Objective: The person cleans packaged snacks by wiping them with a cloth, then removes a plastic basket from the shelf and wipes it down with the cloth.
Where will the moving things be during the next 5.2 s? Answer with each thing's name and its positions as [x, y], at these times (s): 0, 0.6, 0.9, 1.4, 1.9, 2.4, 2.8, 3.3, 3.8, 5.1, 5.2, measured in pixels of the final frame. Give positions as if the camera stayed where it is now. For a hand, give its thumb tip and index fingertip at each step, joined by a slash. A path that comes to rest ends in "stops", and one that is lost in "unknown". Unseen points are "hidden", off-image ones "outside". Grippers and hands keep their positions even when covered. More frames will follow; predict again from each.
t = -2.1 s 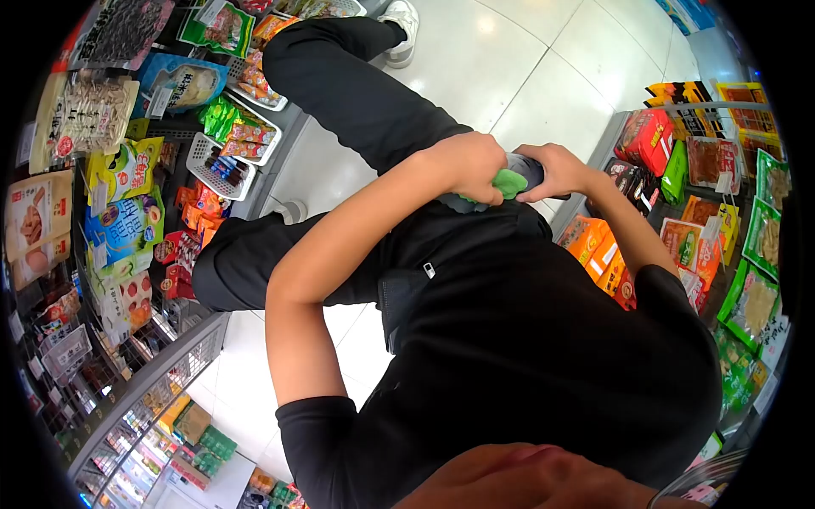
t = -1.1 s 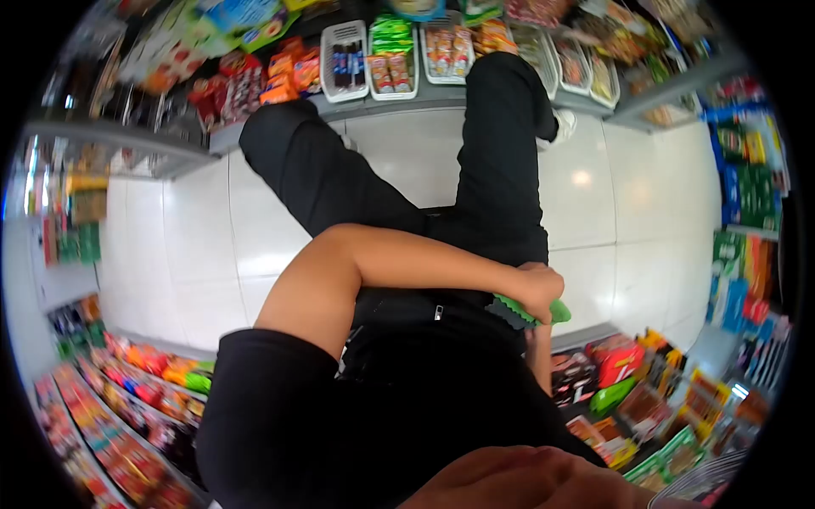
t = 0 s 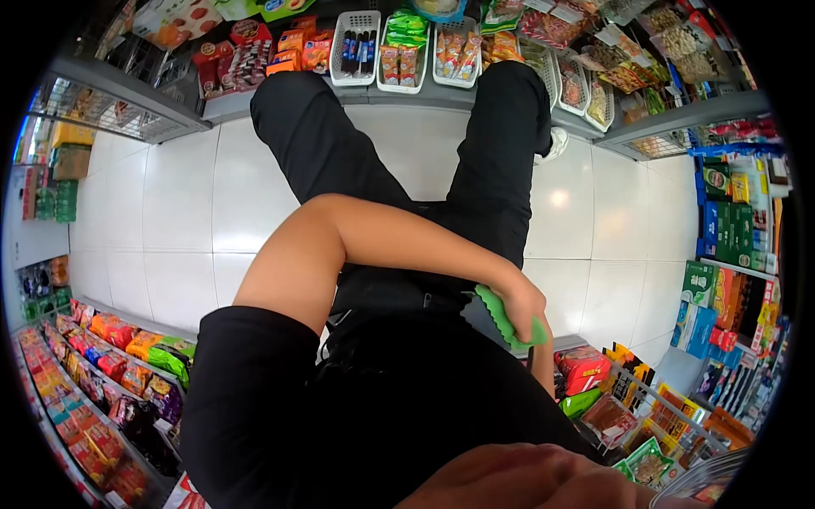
green and grey cleaning cloth: [506, 321] [497, 134] [514, 140] [507, 127] [492, 94] [476, 67] [483, 39] [434, 23] [394, 60] [404, 37] [415, 31]
left hand: [521, 339]/[523, 331] [525, 130]/[523, 130] [541, 138]/[538, 137] [530, 121]/[528, 124] [511, 88]/[507, 89] [492, 57]/[488, 60] [502, 29]/[496, 35] [452, 0]/[455, 7] [417, 60]/[406, 55] [417, 28]/[411, 36] [424, 18]/[422, 29]
right hand: [535, 300]/[521, 295] [507, 279]/[527, 260] [496, 276]/[527, 250] [503, 268]/[532, 241] [538, 276]/[522, 290] [530, 278]/[520, 289] [530, 293]/[518, 297] [532, 301]/[518, 289] [579, 95]/[580, 90] [482, 48]/[496, 54] [488, 42]/[499, 49]

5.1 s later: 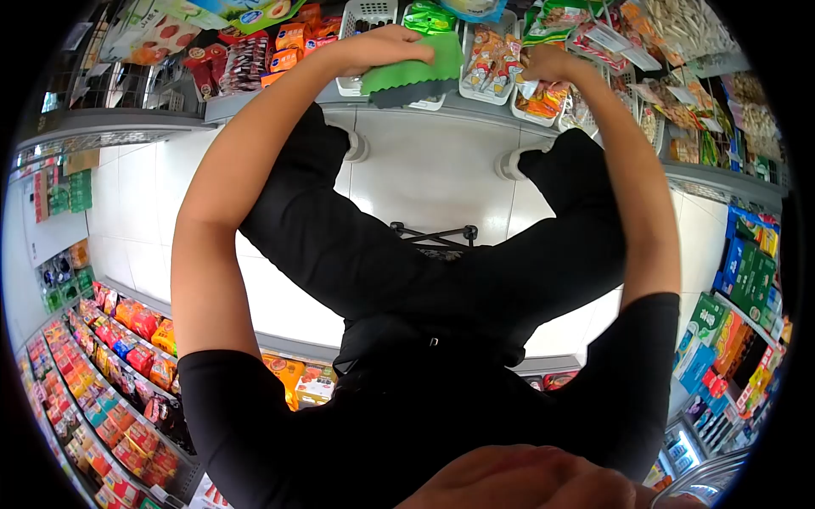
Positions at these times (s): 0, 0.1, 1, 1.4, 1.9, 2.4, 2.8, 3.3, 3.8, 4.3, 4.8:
green and grey cleaning cloth: [414, 71] [428, 67] [494, 81] [513, 83] [545, 69] [523, 43] [539, 35] [532, 52] [523, 54] [527, 52] [506, 78]
orange snack packet with cartoon chicken: [520, 74] [529, 77] [474, 35] [483, 41] [475, 61] [498, 96] [496, 85] [487, 85] [492, 100] [486, 88] [479, 88]
left hand: [431, 63]/[426, 65] [441, 50]/[439, 60] [489, 56]/[496, 63] [512, 62]/[512, 72] [489, 70]/[460, 32] [520, 86]/[519, 57] [509, 78]/[519, 49] [502, 77]/[515, 50] [512, 81]/[520, 54] [494, 42]/[513, 48] [484, 43]/[495, 40]
right hand: [520, 74]/[537, 81] [528, 78]/[542, 87] [532, 75]/[519, 75] [525, 71]/[518, 76] [555, 64]/[548, 56] [530, 67]/[533, 31] [542, 54]/[542, 19] [535, 69]/[536, 36] [530, 69]/[530, 35] [531, 70]/[531, 35] [526, 91]/[503, 60]

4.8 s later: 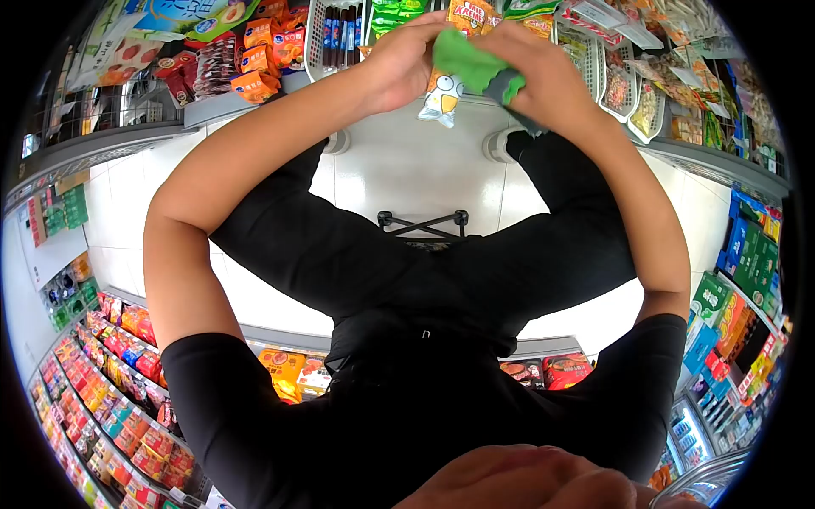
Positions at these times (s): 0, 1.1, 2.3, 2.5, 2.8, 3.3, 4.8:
green and grey cleaning cloth: [476, 66] [473, 111] [490, 51] [453, 109] [489, 48] [459, 88] [487, 52]
orange snack packet with cartoon chicken: [450, 76] [443, 53] [440, 76] [447, 52] [442, 85] [454, 52] [453, 83]
left hand: [451, 26]/[466, 20] [433, 25]/[450, 25] [449, 21]/[466, 54] [440, 20]/[465, 48] [459, 29]/[472, 59] [449, 28]/[459, 54] [465, 29]/[491, 46]
right hand: [502, 79]/[470, 46] [500, 112]/[467, 91] [499, 76]/[488, 31] [467, 119]/[444, 82] [499, 70]/[489, 29] [477, 102]/[458, 60] [488, 75]/[487, 27]

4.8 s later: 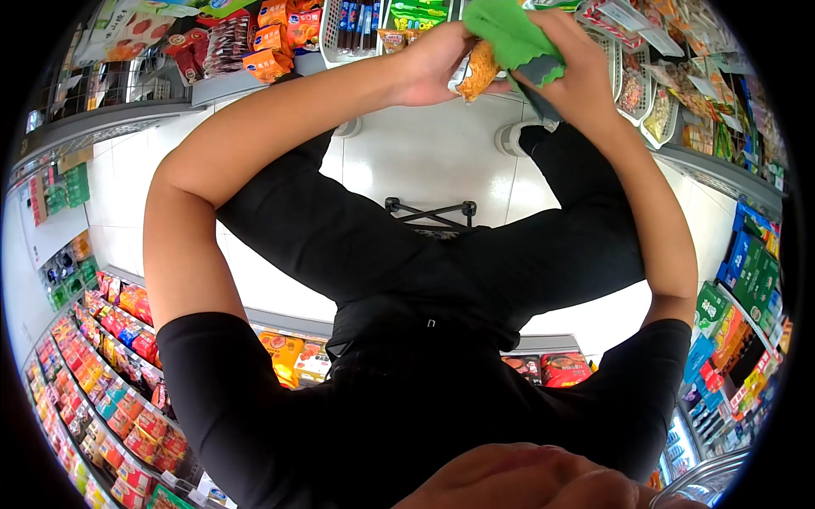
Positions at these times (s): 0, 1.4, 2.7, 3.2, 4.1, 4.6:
green and grey cleaning cloth: [514, 41] [503, 96] [549, 50] [550, 57] [557, 61] [556, 61]
orange snack packet with cartoon chicken: [476, 70] [468, 33] [480, 69] [431, 34] [420, 35] [422, 45]
left hand: [493, 16]/[516, 36] outside/[501, 19] [502, 67]/[510, 66] [440, 3]/[446, 23] [429, 51]/[422, 40] [434, 55]/[417, 50]
right hand: [513, 64]/[516, 16] [519, 116]/[491, 68] [547, 46]/[545, 23] [549, 56]/[552, 28] stops

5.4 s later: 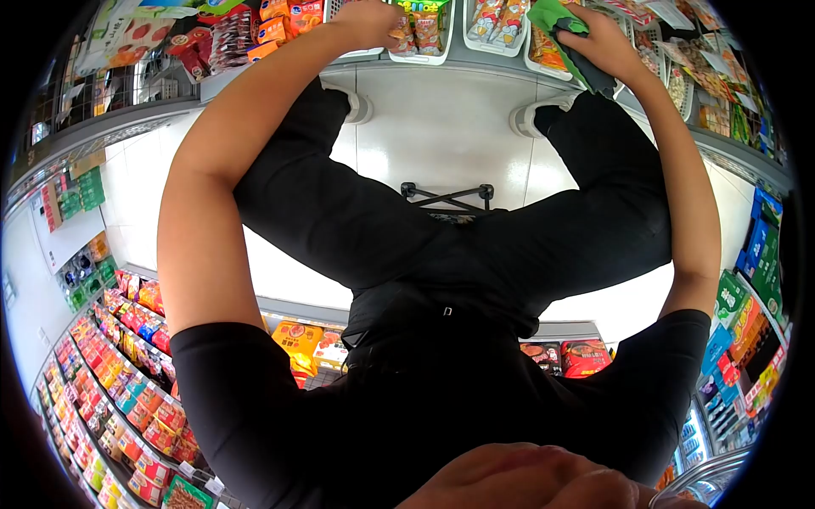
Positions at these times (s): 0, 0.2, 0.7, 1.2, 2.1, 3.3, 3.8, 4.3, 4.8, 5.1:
green and grey cleaning cloth: [565, 38] [564, 38] [563, 38] [566, 38] [524, 32] [498, 30] [542, 22] outside outside outside
orange snack packet with cartoon chicken: hidden hidden hidden hidden [512, 9] [492, 50] [476, 47] [478, 22] [486, 35] [483, 47]
left hand: [394, 46]/[385, 29] [396, 48]/[394, 33] [389, 34]/[386, 15] [390, 26]/[389, 0] [391, 1]/outside [402, 5]/outside outside [497, 28]/outside [499, 42]/[516, 2] [498, 50]/[525, 12]
right hand: [563, 37]/[561, 7] [561, 38]/[558, 5] [561, 39]/[561, 13] [564, 37]/[561, 13] [511, 31]/[513, 9] [515, 53]/[511, 24] [557, 34]/outside [559, 8]/outside outside [538, 5]/outside

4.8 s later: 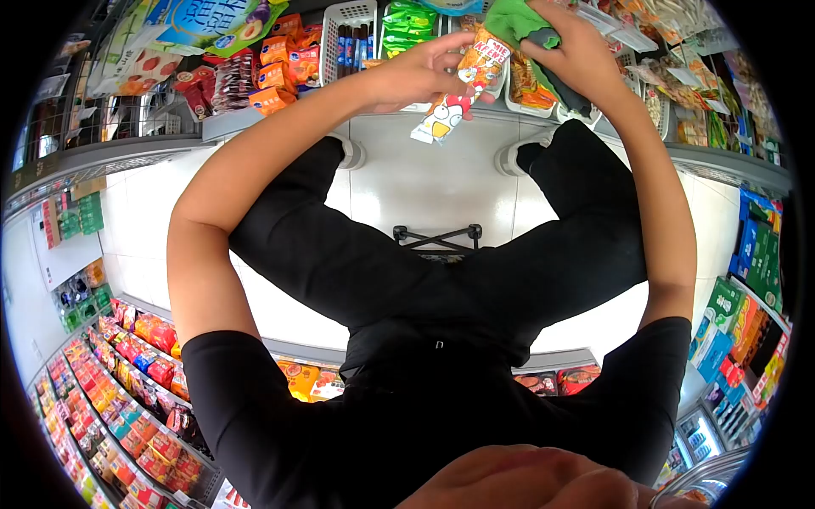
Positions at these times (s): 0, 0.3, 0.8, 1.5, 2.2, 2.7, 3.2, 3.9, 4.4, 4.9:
green and grey cleaning cloth: [525, 31] [510, 35] [526, 26] [483, 61] [493, 47] [466, 97] [461, 89] [462, 119] [489, 116] [486, 95]
orange snack packet with cartoon chicken: [463, 87] [462, 98] [462, 88] [455, 94] [454, 93] [442, 57] [440, 75] [430, 69] [435, 79] [443, 77]
left hand: [475, 93]/[491, 52] [474, 100]/[498, 61] [475, 95]/[492, 64] [476, 73]/[486, 52] [429, 12]/[491, 50] outside/[484, 34] [435, 22]/[467, 43] [426, 26]/[448, 46] [429, 27]/[440, 47] [434, 25]/[455, 51]
right hand: [524, 46]/[528, 19] [509, 55]/[512, 22] [519, 40]/[522, 1] [488, 76]/[472, 44] [508, 61]/[492, 28] [490, 99]/[455, 75] [498, 95]/[447, 65] [483, 115]/[444, 95] [508, 114]/[475, 96] [503, 108]/[479, 74]

